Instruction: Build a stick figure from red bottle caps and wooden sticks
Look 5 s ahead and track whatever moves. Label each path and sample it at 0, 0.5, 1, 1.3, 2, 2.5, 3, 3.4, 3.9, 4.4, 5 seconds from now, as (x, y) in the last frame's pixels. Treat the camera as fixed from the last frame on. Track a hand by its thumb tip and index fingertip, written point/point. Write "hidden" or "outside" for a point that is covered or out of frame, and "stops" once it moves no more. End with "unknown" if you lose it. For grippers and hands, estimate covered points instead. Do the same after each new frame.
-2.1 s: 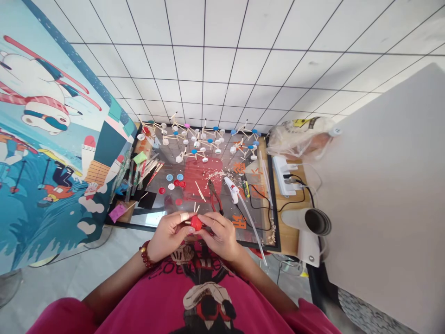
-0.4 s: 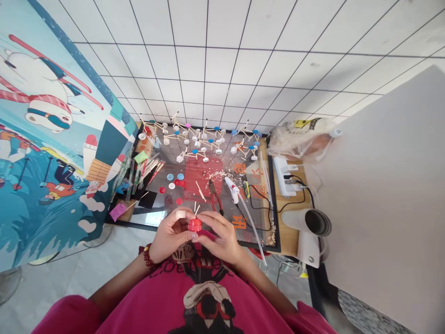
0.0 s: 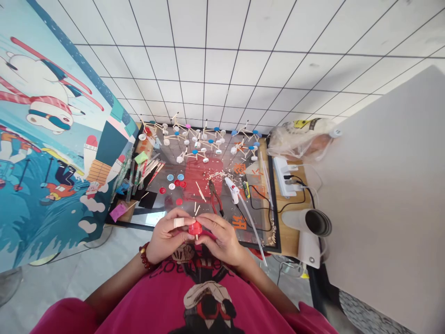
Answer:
red bottle cap: (195, 230) (198, 221) (199, 226) (198, 231) (204, 221) (200, 222) (199, 225) stops
red bottle cap: (195, 225) (202, 221) (204, 226) (203, 232) (209, 221) (205, 222) (204, 226) stops
short wooden stick: (196, 234) (198, 230) (200, 226) (201, 224) (204, 221) (201, 223) (197, 224) stops
left hand: (193, 234)/(195, 222) (198, 228)/(198, 225) (192, 227)/(193, 230) (195, 229)/(185, 242) (191, 216)/(192, 223) (203, 230)/(202, 215) (204, 234)/(204, 219) (202, 235)/(201, 221) (207, 236)/(205, 222) (203, 234)/(206, 226) (205, 236)/(205, 221)
right hand: (196, 242)/(195, 220) (199, 229)/(203, 219) (202, 233)/(201, 220) (201, 239)/(196, 223) (203, 229)/(201, 213) (204, 229)/(203, 214) (207, 230)/(201, 217) (206, 236)/(203, 222) (206, 234)/(203, 218) (206, 235)/(200, 225) (207, 232)/(205, 222)

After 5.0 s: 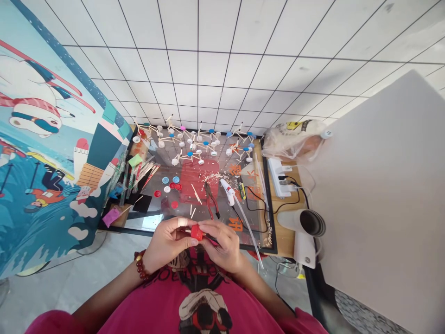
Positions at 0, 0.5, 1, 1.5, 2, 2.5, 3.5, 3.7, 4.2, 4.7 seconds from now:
red bottle cap: (195, 231) (189, 230) (193, 231) (192, 231) (195, 225) (192, 222) (190, 231) stops
red bottle cap: (200, 234) (194, 230) (199, 231) (197, 233) (199, 226) (197, 223) (194, 232) stops
left hand: (199, 241)/(199, 226) (192, 239)/(191, 222) (194, 236)/(197, 227) (194, 236)/(195, 224) (197, 237)/(197, 218) (195, 228)/(196, 217) (194, 240)/(193, 222) stops
right hand: (202, 237)/(199, 227) (194, 240)/(199, 217) (195, 243)/(198, 221) (199, 237)/(195, 227) (198, 234)/(196, 220) (195, 233)/(197, 217) (197, 237)/(191, 227) (195, 237)/(193, 230) (199, 236)/(198, 223) (195, 238)/(191, 225)

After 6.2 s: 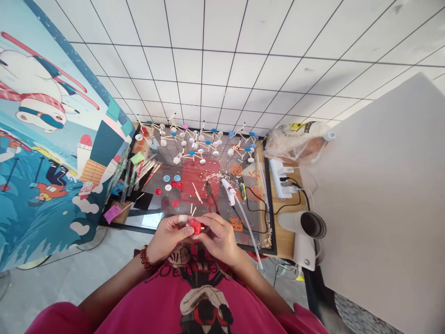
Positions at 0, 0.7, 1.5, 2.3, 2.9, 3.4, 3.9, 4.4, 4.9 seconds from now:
red bottle cap: (193, 225) (193, 225) (192, 227) (171, 220) (149, 219) (147, 210) (162, 202) (161, 206) (155, 210)
red bottle cap: (197, 227) (199, 226) (197, 230) (175, 223) (151, 222) (149, 212) (163, 205) (162, 209) (156, 212)
red bottle cap: (158, 191) (158, 191) (158, 191) (158, 191) (158, 191) (162, 192) (178, 194) (178, 200) (177, 198)
short wooden stick: (197, 227) (195, 225) (196, 228) (173, 222) (149, 219) (147, 210) (161, 203) (160, 206) (155, 210)
left hand: (195, 229)/(195, 223) (190, 218)/(194, 223) (192, 231)/(192, 222) (174, 224)/(173, 216) (154, 222)/(147, 216) (154, 213)/(145, 207) (168, 207)/(159, 200) (167, 211)/(159, 202) (161, 214)/(155, 207)
right hand: (194, 235)/(193, 220) (194, 236)/(192, 217) (197, 235)/(195, 225) (187, 225)/(188, 215) (171, 199)/(171, 194) (160, 194)/(158, 190) (181, 196)/(177, 191) (177, 203)/(174, 194) (179, 194)/(180, 188)

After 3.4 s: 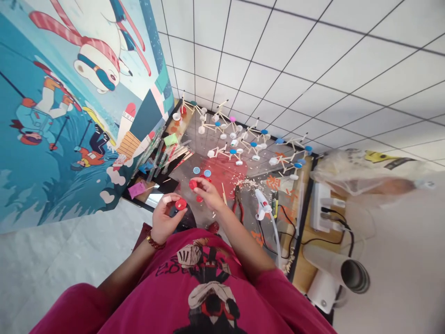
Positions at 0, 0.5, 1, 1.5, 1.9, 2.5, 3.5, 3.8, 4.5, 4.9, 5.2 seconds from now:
red bottle cap: (181, 204) (199, 202) (198, 206) (188, 205) (185, 203) (190, 203) (223, 230) (222, 231) (206, 231) (196, 231) (182, 206)
red bottle cap: (182, 207) (201, 205) (200, 211) (189, 209) (186, 208) (192, 206) (231, 234) (229, 236) (209, 231) (214, 250) (213, 206)
red bottle cap: (193, 185) (217, 197) (212, 200) (204, 194) stops
red bottle cap: (209, 181) (209, 181) (209, 181) (209, 181) (211, 180) (213, 194) (213, 189) stops
short wooden stick: (181, 204) (198, 202) (197, 206) (188, 205) (185, 203) (190, 203) (225, 230) (218, 231) (205, 233) (198, 234) (184, 208)
left hand: (187, 209)/(179, 200) (205, 210)/(196, 197) (204, 214)/(196, 201) (194, 213)/(187, 201) (192, 210)/(185, 200) (197, 209)/(189, 199) (227, 240)/(224, 220) (227, 241)/(224, 224) (212, 239)/(211, 228) (196, 235)/(195, 227) (181, 204)/(182, 200)
right hand: (191, 187)/(189, 181) (223, 203)/(215, 192) (212, 205)/(208, 192) (207, 190)/(209, 183) (211, 182)/(208, 179) (213, 198)/(211, 193) (228, 239)/(230, 221) (224, 241)/(221, 229) (207, 239)/(206, 229) (206, 249)/(210, 244) (210, 211)/(209, 204)

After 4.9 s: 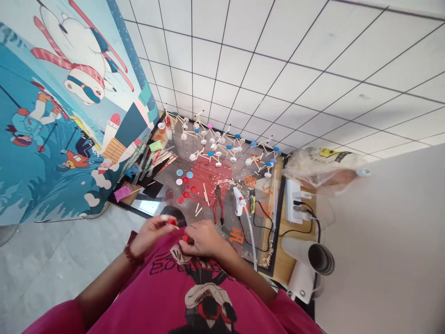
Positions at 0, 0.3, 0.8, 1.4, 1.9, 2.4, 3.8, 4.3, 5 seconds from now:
red bottle cap: (172, 222) (160, 201) (164, 197) (193, 198) (200, 206) (204, 209) (202, 213) (202, 216) (204, 220)
red bottle cap: (189, 239) (193, 204) (186, 201) stops
red bottle cap: (186, 180) (186, 180) (186, 182) (203, 196) (210, 205) (211, 209) (211, 216) (215, 216) (211, 218)
short wooden stick: (174, 225) (162, 203) (166, 198) (197, 201) (205, 206) (209, 210) (207, 215) (209, 216) (209, 220)
left hand: (171, 224)/(171, 219) (159, 199)/(161, 196) (164, 196)/(165, 193) (192, 200)/(194, 192) (202, 213)/(203, 201) (208, 217)/(207, 204) (201, 219)/(206, 207) (204, 224)/(204, 209) (204, 227)/(209, 213)
right hand: (182, 240)/(187, 236) (191, 209)/(191, 203) (185, 180)/(184, 184) (200, 203)/(201, 192) (211, 213)/(208, 204) (215, 217)/(209, 207) (210, 223)/(207, 205) (214, 223)/(208, 205) (214, 226)/(205, 207)

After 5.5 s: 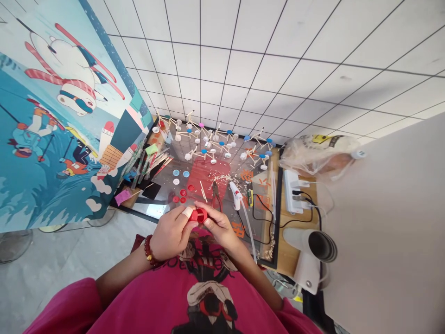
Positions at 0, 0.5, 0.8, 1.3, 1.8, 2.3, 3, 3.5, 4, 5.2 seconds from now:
red bottle cap: (193, 215) (193, 216) (191, 218) (190, 214) (197, 218) (195, 212) (194, 220) (185, 208) (190, 212) (189, 219)
red bottle cap: (202, 214) (200, 216) (198, 219) (195, 215) (202, 219) (200, 212) (197, 221) (200, 216) (195, 217) (194, 221)
left hand: (194, 221)/(197, 210) (191, 220)/(197, 212) (189, 221)/(196, 214) (189, 216)/(197, 216) (198, 212)/(204, 208) (194, 207)/(198, 204) (189, 219)/(203, 216) (186, 208)/(194, 201) (189, 217)/(193, 204) (192, 226)/(195, 212)
right hand: (204, 221)/(194, 203) (200, 222)/(194, 203) (197, 223)/(191, 207) (194, 221)/(191, 205) (198, 226)/(198, 212) (208, 216)/(201, 214) (203, 225)/(203, 235) (206, 218)/(209, 231) (203, 222)/(203, 232) (201, 226)/(200, 231)

